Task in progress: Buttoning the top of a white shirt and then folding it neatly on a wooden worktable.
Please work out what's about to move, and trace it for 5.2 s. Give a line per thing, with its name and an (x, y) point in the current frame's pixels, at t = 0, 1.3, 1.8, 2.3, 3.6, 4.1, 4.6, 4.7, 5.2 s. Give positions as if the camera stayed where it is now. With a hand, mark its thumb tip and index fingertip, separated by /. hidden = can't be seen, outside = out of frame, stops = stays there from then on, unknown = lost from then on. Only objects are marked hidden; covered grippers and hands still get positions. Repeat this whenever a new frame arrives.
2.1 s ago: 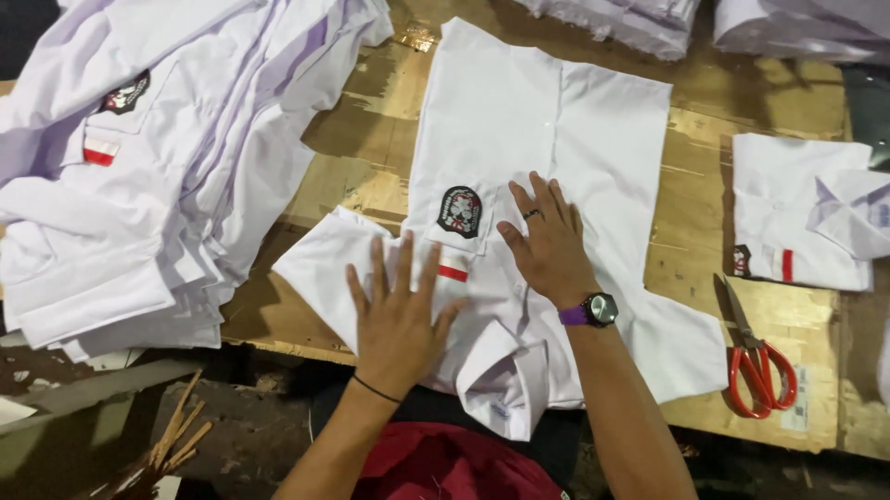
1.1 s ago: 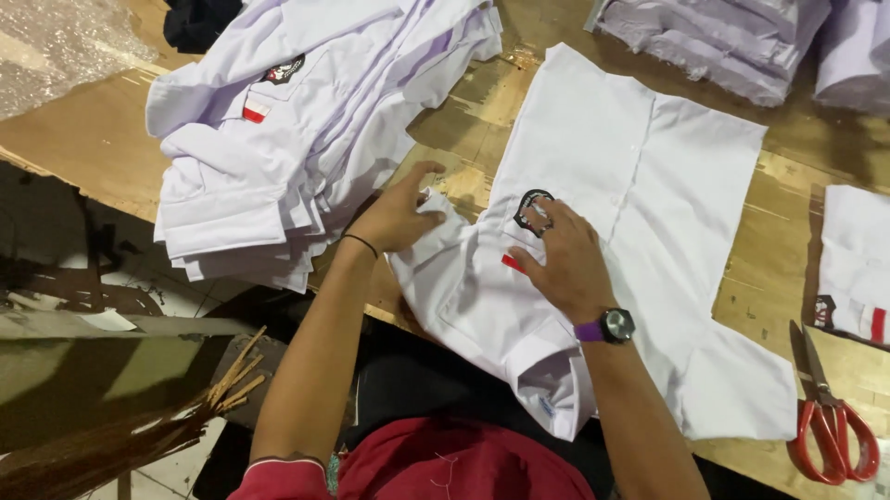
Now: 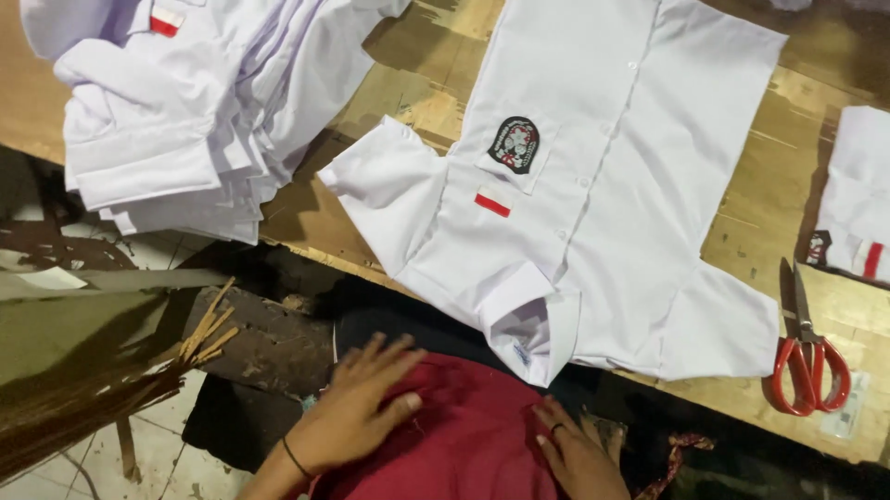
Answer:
white short-sleeved shirt with badge: (591, 174) (587, 194) (587, 187) (586, 200) (580, 199) stops
left hand: (411, 411)/(425, 367) (480, 340)/(475, 323) (464, 332)/(466, 327) (470, 344)/(474, 335) (547, 321)/(540, 349) (540, 380)/(537, 387) (480, 370)/(476, 393) (480, 366)/(483, 387) (480, 362)/(477, 380)
right hand: (529, 442)/(530, 408) (558, 364)/(588, 353) (568, 365)/(600, 351) (585, 366)/(600, 367) (572, 364)/(577, 363) (560, 391)/(573, 386) (560, 391)/(571, 393) (558, 395)/(574, 384) (561, 407)/(558, 391)

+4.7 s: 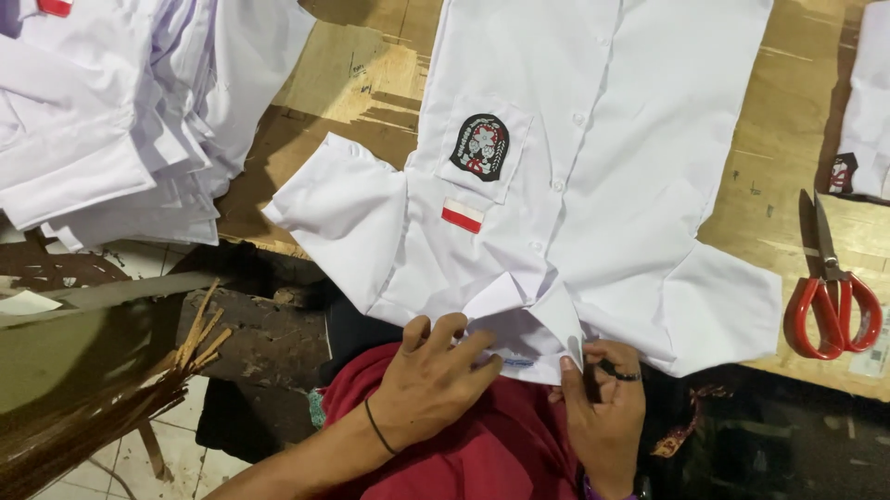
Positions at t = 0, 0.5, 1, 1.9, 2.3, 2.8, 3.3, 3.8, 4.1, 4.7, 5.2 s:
left hand: (476, 348)/(481, 370) (475, 342)/(474, 362) (461, 343)/(465, 358) (337, 143)/(302, 178) (323, 124)/(337, 126) (331, 162)/(351, 153) (314, 183)/(335, 149) (331, 130)/(343, 114) (284, 163)/(275, 127) (323, 223)/(302, 175) (387, 369)/(415, 337)
right hand: (564, 366)/(581, 353) (569, 377)/(565, 361) (548, 392)/(554, 366) (790, 287)/(812, 301) (816, 286)/(830, 279) (807, 276)/(786, 263) (823, 262)/(812, 254) (821, 228)/(805, 221) (766, 268)/(766, 255) (537, 308)/(548, 272) (548, 373)/(536, 372)

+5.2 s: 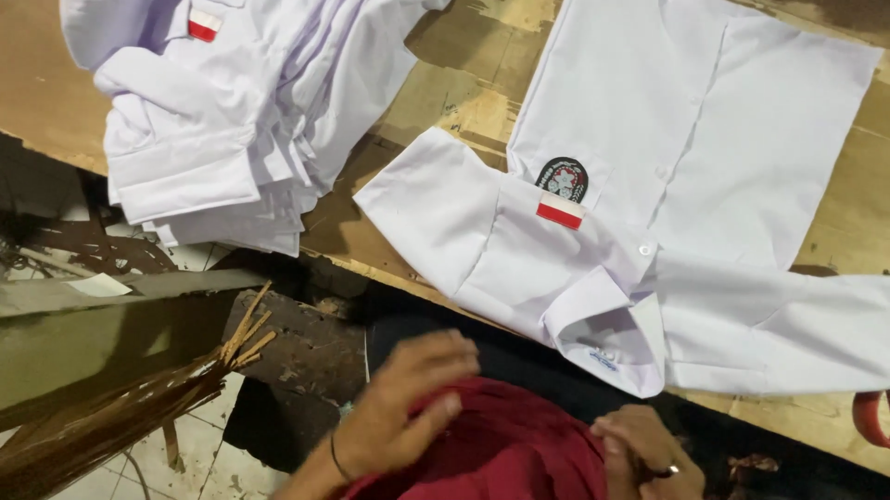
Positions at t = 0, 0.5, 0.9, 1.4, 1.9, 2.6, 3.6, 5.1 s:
left hand: (453, 401)/(481, 372) (426, 416)/(444, 376) (453, 385)/(472, 373) (381, 215)/(382, 200) (319, 214)/(326, 223) (399, 255)/(376, 205) (568, 348)/(585, 354) (609, 382)/(625, 310)
right hand: (614, 428)/(599, 424) (579, 419)/(570, 405) (546, 384)/(560, 354) (579, 390)/(579, 377) (590, 388)/(593, 380) (603, 392)/(605, 387) (608, 395)/(622, 370) (618, 384)/(633, 332)

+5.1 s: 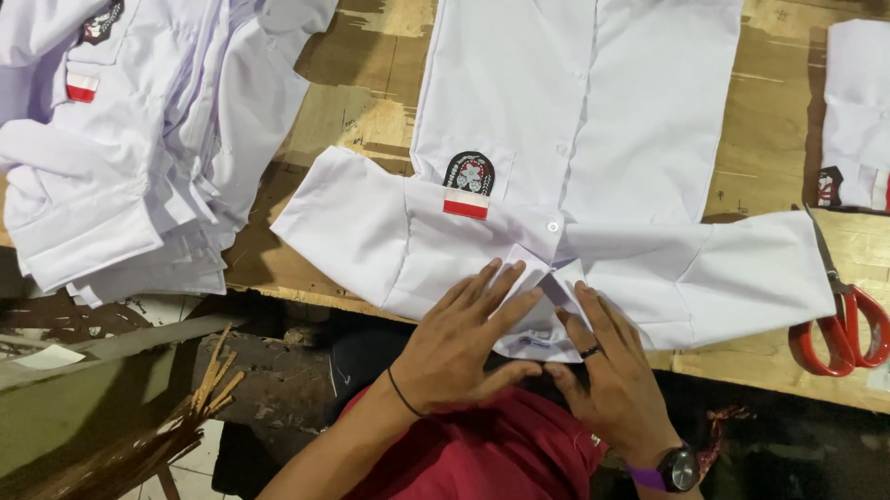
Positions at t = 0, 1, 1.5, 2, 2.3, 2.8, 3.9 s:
left hand: (539, 361)/(539, 289) (526, 292)/(535, 261) (488, 305)/(485, 296) (530, 347)/(538, 340) (506, 337)/(505, 363) (493, 343)/(499, 356) (484, 347)/(489, 366)
right hand: (552, 361)/(560, 308) (567, 284)/(574, 279) (580, 316)/(591, 287) (564, 368)/(567, 329) (573, 369)/(550, 350) (569, 373)/(565, 351) (591, 395)/(560, 363)

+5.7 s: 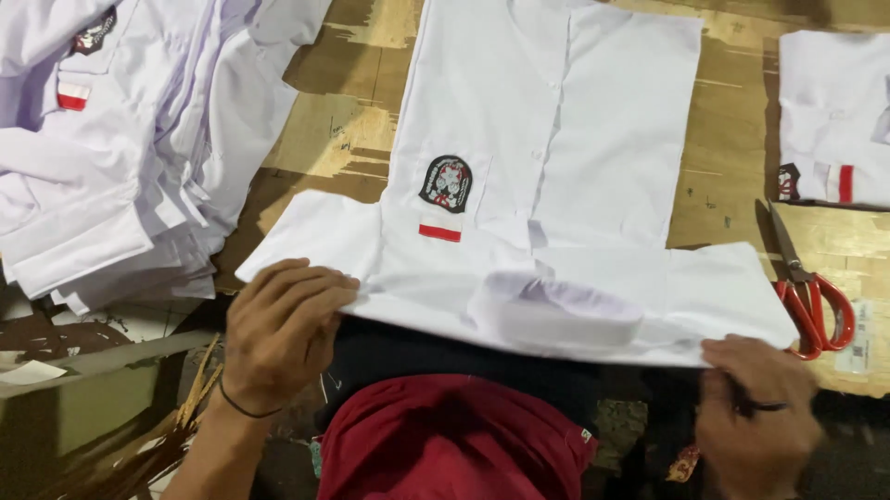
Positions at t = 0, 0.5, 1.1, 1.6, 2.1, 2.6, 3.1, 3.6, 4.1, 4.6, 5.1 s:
white short-sleeved shirt with badge: (535, 187) (571, 106) (628, 124) (545, 172) (548, 180) (508, 185) (502, 194) (509, 205) (518, 211) (524, 205) (515, 196)

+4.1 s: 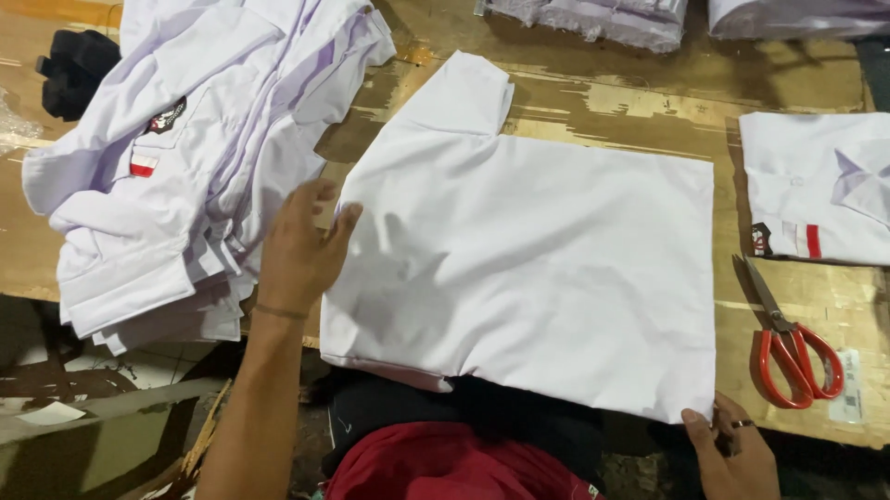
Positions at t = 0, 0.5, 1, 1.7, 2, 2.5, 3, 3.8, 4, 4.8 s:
white short-sleeved shirt with badge: (512, 264) (515, 259) (508, 251) (538, 254) (528, 237) (524, 252) (522, 255) (519, 250) (510, 244) (518, 248)
left hand: (357, 206)/(332, 189) (412, 103)/(389, 103) (410, 74)/(396, 100) (410, 83)/(398, 92) (476, 185)/(465, 136) (410, 188)/(400, 138) (358, 191)/(330, 178) (355, 206)/(332, 184) (368, 314)/(336, 294) (367, 362)/(373, 358)
right hand: (688, 406)/(703, 398) (717, 397)/(710, 402) (736, 338)/(743, 338) (694, 160)/(698, 171) (576, 214)/(602, 180) (605, 247)/(636, 222) (402, 251)/(414, 206) (473, 269)/(500, 232) (514, 360)/(519, 319) (570, 401)/(565, 368)

